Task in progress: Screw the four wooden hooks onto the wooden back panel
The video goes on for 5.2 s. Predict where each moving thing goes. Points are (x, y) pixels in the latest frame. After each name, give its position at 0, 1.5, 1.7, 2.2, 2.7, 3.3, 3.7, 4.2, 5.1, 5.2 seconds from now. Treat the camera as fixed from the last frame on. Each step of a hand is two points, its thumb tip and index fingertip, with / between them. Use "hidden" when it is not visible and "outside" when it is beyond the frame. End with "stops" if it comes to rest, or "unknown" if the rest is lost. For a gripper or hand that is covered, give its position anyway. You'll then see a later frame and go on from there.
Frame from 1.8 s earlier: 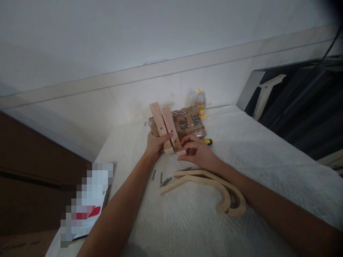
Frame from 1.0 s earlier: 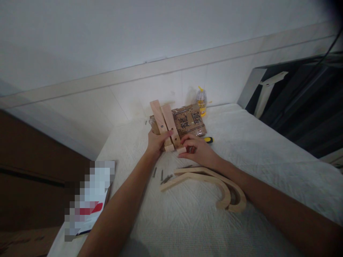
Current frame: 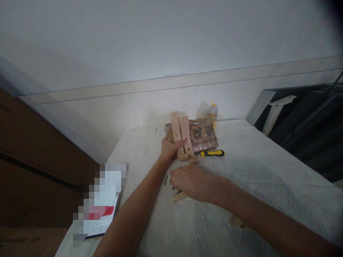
metal screw: (184, 188) (184, 188) (184, 188) (184, 188) (178, 184) (190, 137) stops
right hand: (177, 185)/(180, 189) (190, 151)/(194, 157) (191, 150)/(195, 155) (181, 182)/(178, 188) (181, 177)/(181, 184) (192, 138)/(190, 140) (188, 141)/(189, 142) (184, 141)/(188, 142) (185, 141)/(192, 141) (185, 141)/(191, 141)

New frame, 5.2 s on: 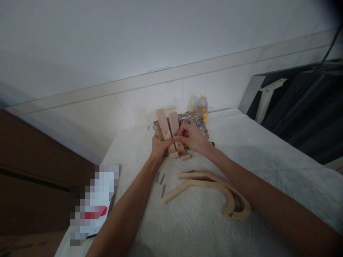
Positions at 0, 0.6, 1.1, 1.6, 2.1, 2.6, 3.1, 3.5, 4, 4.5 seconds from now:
metal screw: (163, 191) (163, 191) (163, 191) (162, 178) (187, 147) (183, 147) (181, 147) stops
right hand: (175, 138)/(180, 137) (167, 153)/(166, 156) (164, 186)/(163, 189) (169, 172)/(170, 179) (191, 147)/(192, 149) (184, 147)/(186, 147) (184, 146)/(184, 149) (186, 146)/(185, 149) (181, 145)/(185, 145) (181, 145)/(186, 147)

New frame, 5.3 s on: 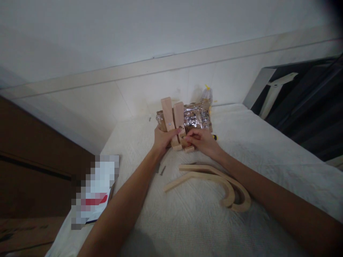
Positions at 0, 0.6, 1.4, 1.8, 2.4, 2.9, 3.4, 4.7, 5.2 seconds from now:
yellow and black screwdriver: (214, 137) (214, 137) (214, 137) (214, 137) (214, 137) (214, 137) (214, 137) (205, 139) (219, 128)
right hand: (183, 138)/(187, 141) (187, 138)/(189, 142) (187, 138)/(191, 142) (189, 135)/(192, 140) (186, 136)/(190, 142) (185, 138)/(190, 143) (184, 138)/(189, 142) (206, 138)/(208, 135) (221, 129)/(226, 126)

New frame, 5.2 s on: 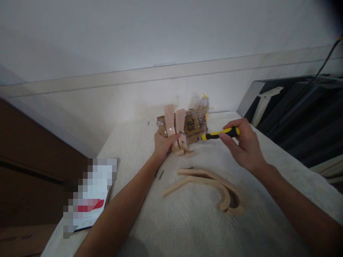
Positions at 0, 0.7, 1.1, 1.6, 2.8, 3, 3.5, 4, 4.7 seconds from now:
yellow and black screwdriver: (215, 135) (206, 142) (205, 143) (206, 142) (203, 142) (204, 142) (204, 142) (203, 141) (206, 145)
right hand: (218, 136)/(222, 134) (207, 149)/(213, 146) (206, 148)/(210, 148) (206, 142)/(206, 145) (204, 146)/(204, 145) (205, 145)/(204, 143) (203, 147)/(206, 148) (205, 145)/(207, 145) (203, 147)/(201, 151)

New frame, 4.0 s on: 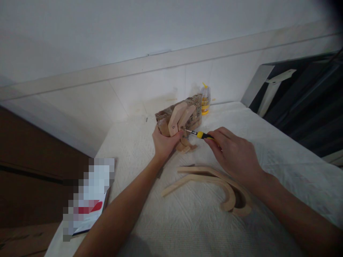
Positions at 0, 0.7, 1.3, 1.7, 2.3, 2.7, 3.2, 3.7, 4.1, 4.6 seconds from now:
plastic-wrapped wooden panel with two hooks: (179, 120) (180, 120) (191, 123) stops
yellow and black screwdriver: (205, 136) (207, 141) (219, 147) (213, 137) (218, 133) (221, 139) (220, 142) (214, 139) (221, 138) (219, 139)
metal screw: (183, 128) (183, 128) (192, 132) stops
left hand: (183, 131)/(171, 121) (184, 130)/(172, 123) (191, 133)/(179, 126) stops
right hand: (207, 140)/(209, 140) (204, 142)/(202, 148) (211, 145)/(220, 147) (212, 142)/(212, 131) (215, 140)/(223, 122) (208, 138)/(220, 132) (204, 142)/(214, 142) (204, 143)/(206, 136) (204, 139)/(214, 134) (205, 141)/(217, 143)

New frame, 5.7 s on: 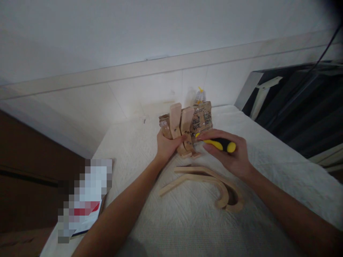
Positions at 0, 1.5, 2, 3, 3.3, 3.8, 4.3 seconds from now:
plastic-wrapped wooden panel with two hooks: (185, 126) (179, 122) stops
yellow and black screwdriver: (213, 142) (206, 136) (204, 135) (204, 140) (206, 137) (204, 142) (203, 140)
metal screw: (187, 132) (182, 129) (181, 129) (182, 130) stops
metal screw: (189, 143) (183, 139) (182, 139) (182, 140) hidden hidden hidden
left hand: (188, 136)/(178, 129) (183, 133)/(171, 126) (180, 133)/(170, 126) (183, 133)/(170, 126) stops
right hand: (202, 146)/(200, 142) (208, 133)/(212, 136) (209, 139)/(212, 138) (204, 140)/(212, 145) (207, 137)/(204, 137) (202, 145)/(207, 142) (201, 144)/(205, 142)

